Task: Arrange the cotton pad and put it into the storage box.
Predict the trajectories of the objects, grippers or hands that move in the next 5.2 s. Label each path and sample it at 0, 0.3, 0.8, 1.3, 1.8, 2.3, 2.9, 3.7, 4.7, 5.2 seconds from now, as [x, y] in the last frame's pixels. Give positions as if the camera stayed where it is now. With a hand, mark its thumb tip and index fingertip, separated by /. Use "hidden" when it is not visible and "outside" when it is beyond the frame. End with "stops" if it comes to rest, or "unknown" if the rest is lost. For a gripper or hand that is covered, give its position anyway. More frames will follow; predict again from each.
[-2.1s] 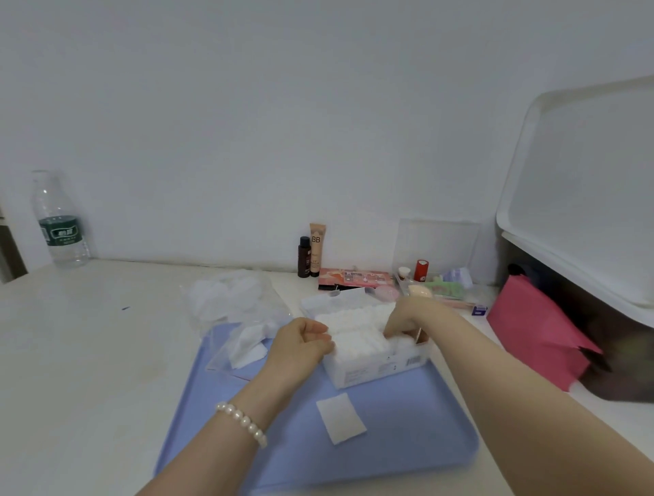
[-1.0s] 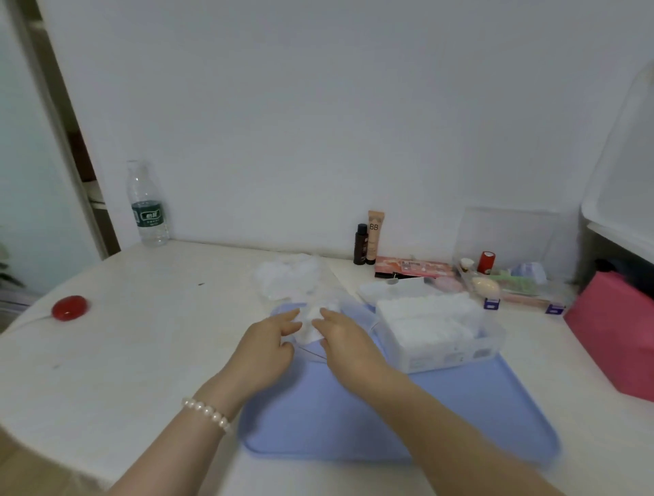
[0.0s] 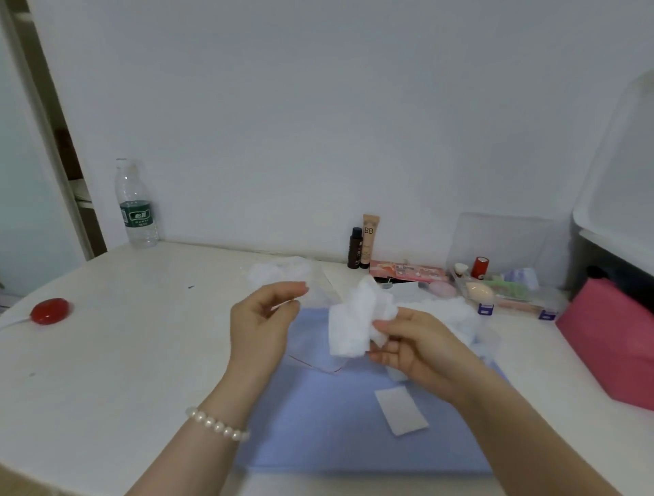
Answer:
small bunch of white cotton pads: [358, 319] [383, 317] [389, 317] [395, 333] [383, 316] [385, 313] [385, 317] [371, 324] [383, 325] [496, 281]
left hand: [293, 303]/[305, 289] [393, 297]/[405, 305] [394, 321]/[398, 306] [396, 350]/[410, 322] [372, 305]/[388, 301] [368, 297]/[389, 303] [378, 307]/[396, 311] [371, 304]/[386, 301] [392, 318]/[403, 310] [458, 294]/[447, 274]
right hand: [367, 328]/[360, 320] [386, 327]/[373, 318] [411, 295]/[405, 296] [397, 327]/[399, 302] [446, 279]/[447, 271] [384, 304]/[397, 314] [391, 316]/[398, 324] [420, 283]/[420, 282] [388, 306]/[411, 322] [489, 277]/[506, 280]

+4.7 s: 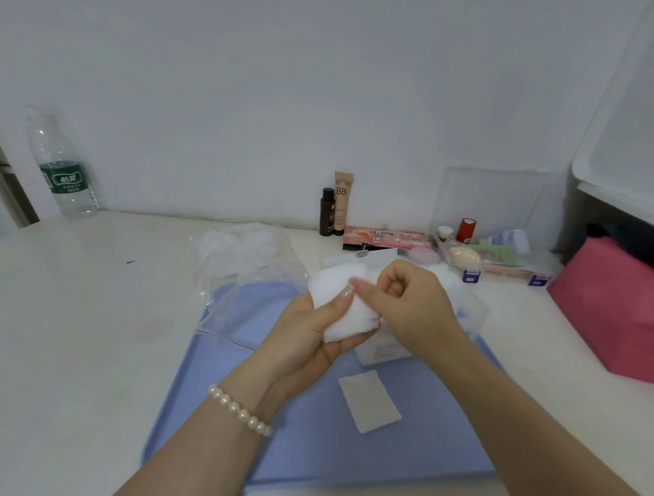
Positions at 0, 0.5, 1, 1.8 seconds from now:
small bunch of white cotton pads: [343, 301] [482, 242] [453, 283] [449, 307]
left hand: [354, 292]/[371, 282] [438, 259]/[424, 234] [456, 319]/[449, 304] [446, 366]/[440, 321]
right hand: [351, 277]/[379, 296] [476, 237]/[497, 239] [457, 292]/[466, 278] [443, 304]/[457, 305]

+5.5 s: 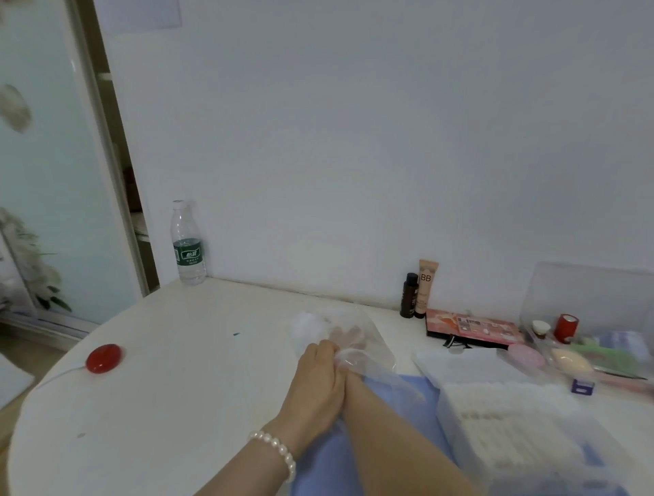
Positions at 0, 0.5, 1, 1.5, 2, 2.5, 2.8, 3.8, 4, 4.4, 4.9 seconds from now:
large bunch of white cotton pads: hidden hidden [369, 406] [425, 435] [449, 442] outside outside outside stops
stack of white cotton pads: hidden hidden hidden hidden hidden hidden hidden [446, 486] [419, 446] [385, 432] [393, 427]
white cotton pad: hidden hidden hidden hidden hidden hidden hidden hidden outside outside [484, 458]
clear plastic zip bag: [349, 346] [354, 350] [357, 361] [352, 354] [351, 364] stops
left hand: [336, 355]/[341, 354] [337, 347]/[338, 349] [334, 370]/[332, 361] [316, 392]/[329, 369] [337, 397]/[334, 369] [390, 471]/[382, 437] [378, 484]/[372, 456] [474, 473]/[479, 471] [427, 449]/[437, 443] [391, 427]/[404, 425] [397, 427]/[410, 413]

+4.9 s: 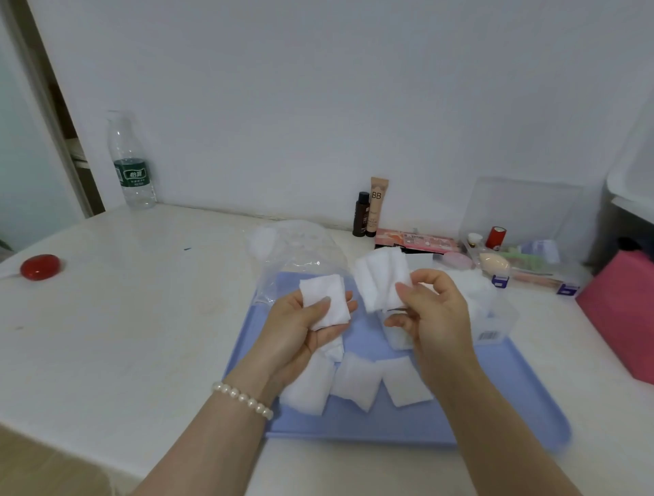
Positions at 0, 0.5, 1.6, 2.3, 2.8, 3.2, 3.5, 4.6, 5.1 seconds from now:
stack of white cotton pads: [326, 301] [340, 305] [319, 306] [333, 311] [342, 334] [332, 322] [282, 296] [289, 309] [283, 306]
white cotton pad: [382, 278] [339, 303] hidden hidden hidden hidden hidden hidden hidden
white cotton pad: [358, 380] [358, 380] [356, 382] [348, 330] [353, 343] hidden hidden hidden hidden
white cotton pad: hidden hidden hidden hidden hidden hidden hidden [343, 320] [332, 331]
left hand: [330, 300]/[342, 289] [330, 294]/[354, 292] [319, 293]/[335, 293] [352, 332]/[366, 311] [352, 371]/[377, 336] [341, 314]/[358, 311] [287, 284]/[304, 282] [296, 301]/[313, 299] [288, 297]/[306, 294]
right hand: [397, 285]/[406, 281] [361, 309]/[340, 295] [351, 368]/[361, 339] [364, 313]/[368, 309] [362, 313]/[345, 311] [374, 290]/[361, 275] [346, 326]/[336, 318] [332, 332]/[343, 298] [342, 321]/[339, 313]

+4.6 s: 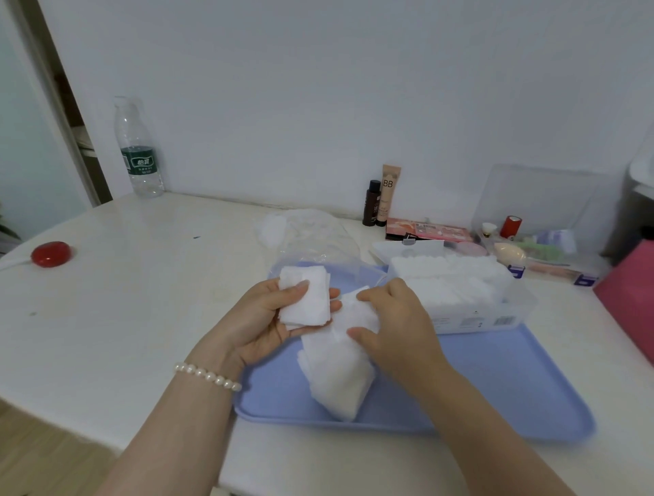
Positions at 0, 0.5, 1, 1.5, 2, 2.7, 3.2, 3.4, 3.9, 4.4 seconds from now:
stack of white cotton pads: [305, 297] [298, 293] [305, 289] [355, 308] [330, 298] [365, 311] [356, 296] [354, 294] [363, 302] [358, 309]
white cotton pad: [358, 309] [347, 320] [370, 296] [373, 297] [382, 303] [445, 261] [426, 273] [393, 286] [365, 300] hidden
white cotton pad: hidden hidden hidden hidden hidden [407, 329] [396, 362] stops
left hand: [311, 288]/[328, 287] [304, 284]/[321, 282] [309, 278]/[325, 272] [360, 294]/[377, 281] [362, 296]/[361, 280] [391, 319]/[388, 302] [359, 281]/[370, 284] [360, 285]/[375, 279] [351, 281]/[381, 284] [381, 301]/[393, 294]
right hand: [347, 320]/[357, 286] [357, 309]/[353, 301] [384, 280]/[384, 275] [383, 282]/[383, 272] [388, 283]/[389, 275] [447, 247]/[454, 242] [430, 260]/[436, 251] [394, 275]/[396, 265] [369, 292]/[377, 271] [371, 291]/[373, 284]

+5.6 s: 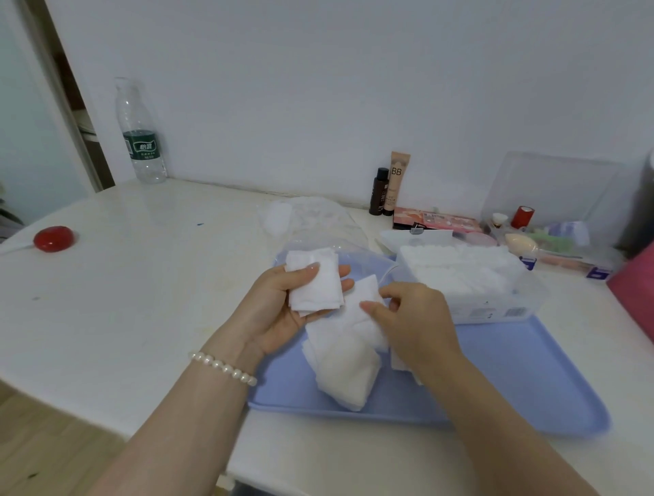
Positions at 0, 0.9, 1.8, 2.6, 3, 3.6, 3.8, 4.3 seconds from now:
stack of white cotton pads: [315, 280] [316, 284] [352, 286] [348, 288] [314, 280] [330, 297] [336, 303] [350, 295]
white cotton pad: [366, 305] [371, 319] [369, 274] [349, 286] hidden hidden hidden hidden
white cotton pad: hidden hidden [347, 372] [347, 372] [344, 374] [375, 344] [396, 308] [351, 291]
left hand: [321, 269]/[337, 263] [324, 273]/[340, 268] [367, 279]/[384, 274] [362, 279]/[379, 276] [327, 267]/[338, 262] [345, 288]/[355, 284] [353, 298]/[361, 288] [353, 280]/[374, 278]
right hand: [363, 295]/[373, 300] [362, 297]/[384, 286] [383, 257]/[381, 256] [364, 261]/[376, 265] [345, 387]/[366, 342] [387, 331]/[387, 320] [399, 285]/[390, 267] [366, 273]/[372, 253]

